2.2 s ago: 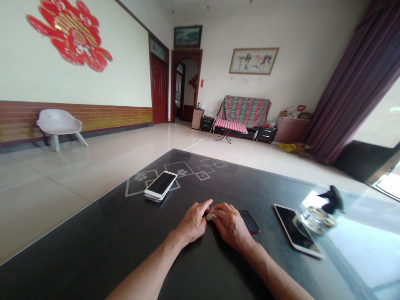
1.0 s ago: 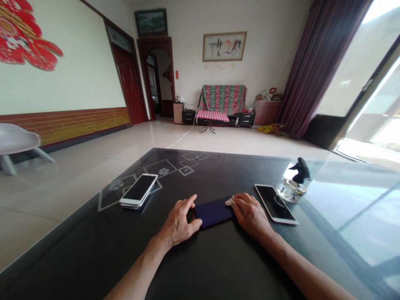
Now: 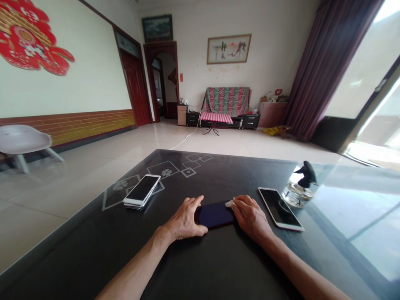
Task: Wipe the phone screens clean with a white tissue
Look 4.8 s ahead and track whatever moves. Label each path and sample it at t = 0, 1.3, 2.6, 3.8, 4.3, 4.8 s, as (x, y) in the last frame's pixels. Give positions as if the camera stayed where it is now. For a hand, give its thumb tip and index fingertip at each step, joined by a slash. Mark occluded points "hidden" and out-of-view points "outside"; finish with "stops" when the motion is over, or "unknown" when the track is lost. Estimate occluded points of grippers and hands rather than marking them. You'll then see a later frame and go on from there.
white tissue: (230, 203) (203, 205) (233, 202) (231, 208) (232, 219) (207, 217)
right hand: (235, 206)/(230, 204) (208, 205)/(204, 206) (237, 203)/(233, 203) (234, 208)/(229, 209) (239, 220)/(232, 222) (213, 218)/(206, 220)

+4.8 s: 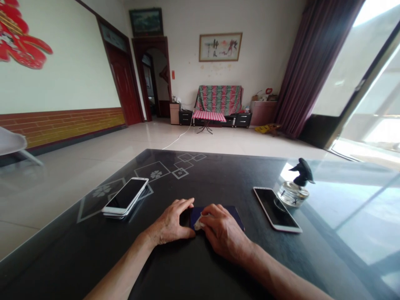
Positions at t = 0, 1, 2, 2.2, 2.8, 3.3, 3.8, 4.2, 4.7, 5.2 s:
white tissue: (199, 223) (210, 216) (224, 207) (214, 207) (203, 211) (192, 212) (205, 217) (192, 221) (232, 212) (200, 214)
right hand: (206, 224)/(198, 227) (216, 216)/(209, 218) (229, 205)/(227, 209) (218, 206)/(215, 209) (209, 211)/(202, 213) (198, 213)/(192, 213) (212, 219)/(204, 221) (200, 223)/(193, 223) (239, 214)/(230, 212) (206, 218)/(201, 219)

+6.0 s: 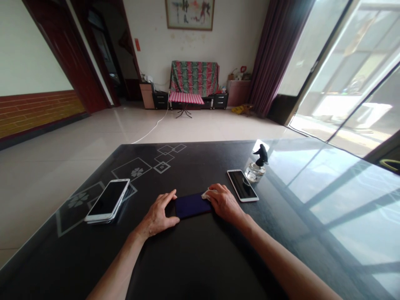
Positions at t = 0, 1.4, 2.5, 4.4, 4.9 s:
white tissue: (205, 195) (215, 205) (206, 200) (198, 201) (179, 200)
right hand: (210, 195)/(204, 195) (223, 207)/(214, 207) (211, 201)/(205, 205) (201, 201)/(201, 205) (180, 200)/(181, 202)

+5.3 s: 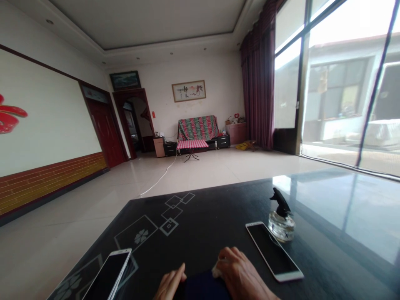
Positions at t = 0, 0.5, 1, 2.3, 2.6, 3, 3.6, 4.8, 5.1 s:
white tissue: (216, 271) (217, 279) (228, 275) (227, 266) (228, 263) (227, 259) (221, 265) (221, 262) (212, 293)
right hand: (222, 271)/(220, 280) (227, 281)/(219, 288) (236, 275)/(228, 283) (236, 270)/(227, 268) (237, 267)/(227, 263) (236, 262)/(227, 258) (230, 269)/(220, 269) (229, 267)/(220, 266) (219, 297)/outside

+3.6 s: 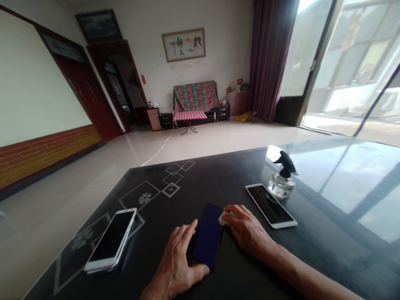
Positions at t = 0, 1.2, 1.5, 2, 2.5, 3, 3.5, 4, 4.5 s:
white tissue: (223, 218) (223, 216) (214, 239) (213, 240) (217, 223) (209, 255) (212, 239) (219, 216) (221, 218)
left hand: (199, 266)/(198, 221) (198, 263)/(198, 220) (192, 261)/(198, 220) (192, 261)/(197, 220) (190, 259)/(197, 220) (187, 257)/(197, 220) (189, 258)/(197, 220) (210, 270)/(200, 220) (208, 266)/(199, 216)
right hand: (231, 221)/(221, 221) (230, 220)/(221, 219) (221, 242)/(217, 246) (224, 245)/(213, 246) (225, 224)/(216, 223) (220, 255)/(208, 258) (222, 239)/(210, 241) (224, 215)/(219, 214) (225, 216)/(223, 218)

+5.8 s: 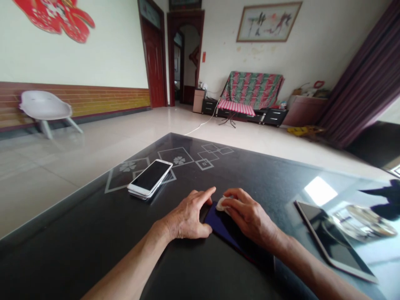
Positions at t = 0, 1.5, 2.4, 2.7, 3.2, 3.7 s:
dark blue phone: (233, 233) (233, 233) (234, 230) (234, 230) (237, 227) (236, 226)
white tissue: (221, 204) (220, 203) (260, 224) (260, 224) (264, 221) (264, 218)
left hand: (206, 227)/(218, 188) (207, 228)/(215, 187) (208, 229)/(220, 192) (209, 229)/(219, 193) (213, 230)/(220, 194) (209, 228)/(224, 196)
right hand: (231, 205)/(221, 205) (228, 205)/(217, 204) (275, 232)/(257, 227) (273, 232)/(258, 225) (276, 229)/(262, 223) (275, 226)/(262, 221)

